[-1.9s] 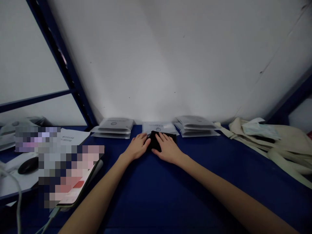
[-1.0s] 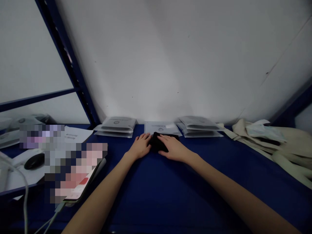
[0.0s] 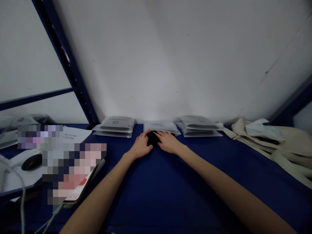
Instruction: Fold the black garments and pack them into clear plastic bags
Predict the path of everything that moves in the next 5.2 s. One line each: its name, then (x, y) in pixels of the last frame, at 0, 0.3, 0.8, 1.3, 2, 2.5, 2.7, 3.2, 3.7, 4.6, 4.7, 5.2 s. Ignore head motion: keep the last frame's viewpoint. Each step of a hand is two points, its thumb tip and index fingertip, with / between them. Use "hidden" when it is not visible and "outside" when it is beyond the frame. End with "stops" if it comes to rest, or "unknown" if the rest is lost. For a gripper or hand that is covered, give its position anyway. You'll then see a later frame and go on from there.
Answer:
black garment: (156, 138) (155, 137) (164, 137) (161, 133) hidden hidden hidden (162, 137) (165, 137) (166, 137) (166, 136) hidden
left hand: (151, 146)/(153, 134) (151, 146)/(153, 134) (151, 145)/(151, 131) (153, 145)/(151, 131) (153, 145)/(153, 134) (151, 143)/(153, 137) (145, 138)/(148, 135) (145, 136)/(145, 135) (147, 138)/(147, 143) (150, 140)/(149, 144) (150, 139)/(147, 142) (136, 134)/(132, 137)
right hand: (159, 142)/(152, 132) (160, 140)/(153, 131) (157, 144)/(154, 134) (155, 135)/(152, 129) (153, 135)/(156, 127) (157, 138)/(158, 132) (158, 139)/(157, 133) (158, 146)/(157, 142) (150, 143)/(149, 145) (150, 139)/(153, 143) (151, 138)/(153, 142) (174, 127)/(177, 130)

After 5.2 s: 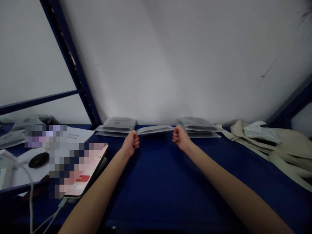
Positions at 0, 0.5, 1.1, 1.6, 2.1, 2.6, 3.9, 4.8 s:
frosted plastic bag with logo: (156, 130) (156, 130) (196, 118) stops
frosted plastic bag with logo: (119, 122) (119, 122) (119, 122) (119, 123) (125, 125) (144, 130) (156, 131) (156, 129)
left hand: (137, 135)/(133, 137) (143, 139)/(139, 141) (144, 140)/(144, 142) (136, 134)/(134, 131) (140, 133)/(139, 132) (155, 139)/(154, 141) (148, 141)/(148, 137) (151, 144)/(153, 132)
right hand: (174, 128)/(176, 131) (165, 133)/(164, 134) (206, 120)/(206, 120) (213, 123)/(209, 123) (178, 121)/(179, 129) (154, 139)/(156, 145) (173, 133)/(176, 137) (155, 145)/(154, 140)

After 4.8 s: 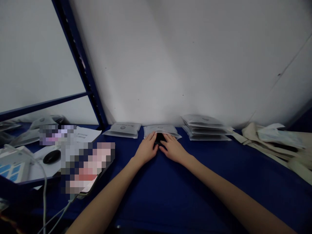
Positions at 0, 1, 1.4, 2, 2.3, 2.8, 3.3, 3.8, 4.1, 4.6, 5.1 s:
frosted plastic bag with logo: (162, 130) (149, 132) (147, 131) (159, 133) stops
black garment: (160, 138) (166, 132) (168, 141) (170, 160) (169, 159) (160, 148) (187, 183) (182, 171) (180, 165) (176, 156) (166, 185)
left hand: (157, 145)/(159, 133) (154, 142)/(155, 134) (149, 139)/(150, 136) (157, 131)/(166, 135) (153, 134)/(153, 129) (138, 126)/(140, 126) (149, 139)/(159, 131) (153, 148)/(159, 146) (147, 143)/(148, 140) (147, 129)/(149, 132) (155, 151)/(151, 154)
right hand: (160, 147)/(159, 141) (174, 130)/(173, 126) (172, 132)/(168, 130) (169, 144)/(160, 136) (168, 140)/(169, 138) (176, 141)/(176, 140) (188, 142)/(190, 151) (184, 166)/(188, 159) (185, 157)/(186, 152) (185, 147)/(191, 151) (183, 152)/(187, 155)

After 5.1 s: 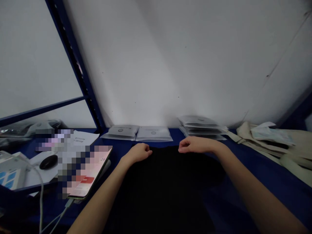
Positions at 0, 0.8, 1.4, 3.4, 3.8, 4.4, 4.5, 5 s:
black garment: (163, 185) (165, 182) (166, 177) (175, 187) (175, 190) (175, 190) (176, 183) (170, 155)
left hand: (152, 152)/(149, 155) (149, 149)/(148, 146) (141, 144)/(141, 143) unknown
right hand: (179, 152)/(183, 155) (184, 171)/(198, 180) (189, 167)/(201, 169) (222, 230)/(220, 227) (224, 231)/outside (216, 224)/(210, 219) (220, 210)/(215, 208) (188, 138)/(191, 145)

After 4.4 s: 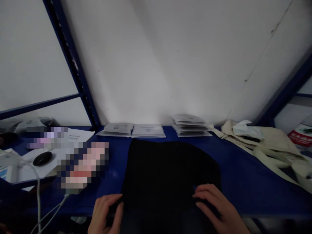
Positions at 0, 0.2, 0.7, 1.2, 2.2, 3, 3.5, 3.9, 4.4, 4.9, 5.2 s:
black garment: (166, 175) (166, 170) (163, 149) (167, 153) (166, 152) (156, 149) (153, 149) (153, 149) (154, 147) (156, 147) (157, 145)
left hand: (120, 201)/(122, 197) (119, 191)/(121, 186) (135, 135)/(134, 138) (135, 140)/(134, 142) (136, 141)/(134, 141) (138, 140)/(135, 141) (138, 140)/(133, 142) (138, 146)/(132, 147) (135, 144)/(133, 145) (134, 136)/(133, 134) (149, 133)/(146, 125)
right hand: (197, 200)/(193, 197) (201, 188)/(198, 188) (178, 134)/(181, 139) (204, 154)/(196, 152) (209, 154)/(217, 158) (173, 135)/(172, 140) (160, 155)/(156, 151) (160, 156)/(156, 152) (169, 149)/(166, 147) (179, 152)/(168, 148) (168, 153)/(160, 148)

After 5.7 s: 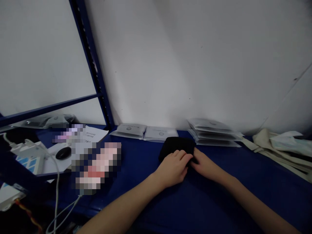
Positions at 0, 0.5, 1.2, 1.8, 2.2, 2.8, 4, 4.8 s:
black garment: (175, 148) (174, 148) (174, 150) (178, 159) (172, 159) (172, 153) (165, 144) (162, 140)
left hand: (187, 168)/(193, 159) (186, 171)/(188, 165) (178, 158)/(175, 161) (170, 167)/(172, 148) (164, 150)/(158, 143) (165, 146)/(159, 139) (160, 142)/(156, 135) (162, 142)/(157, 135)
right hand: (188, 159)/(179, 149) (194, 154)/(185, 144) (186, 159)/(186, 162) (181, 145)/(180, 142) (179, 150)/(182, 152) (179, 145)/(176, 140) (165, 150)/(165, 140) (169, 147)/(165, 137)

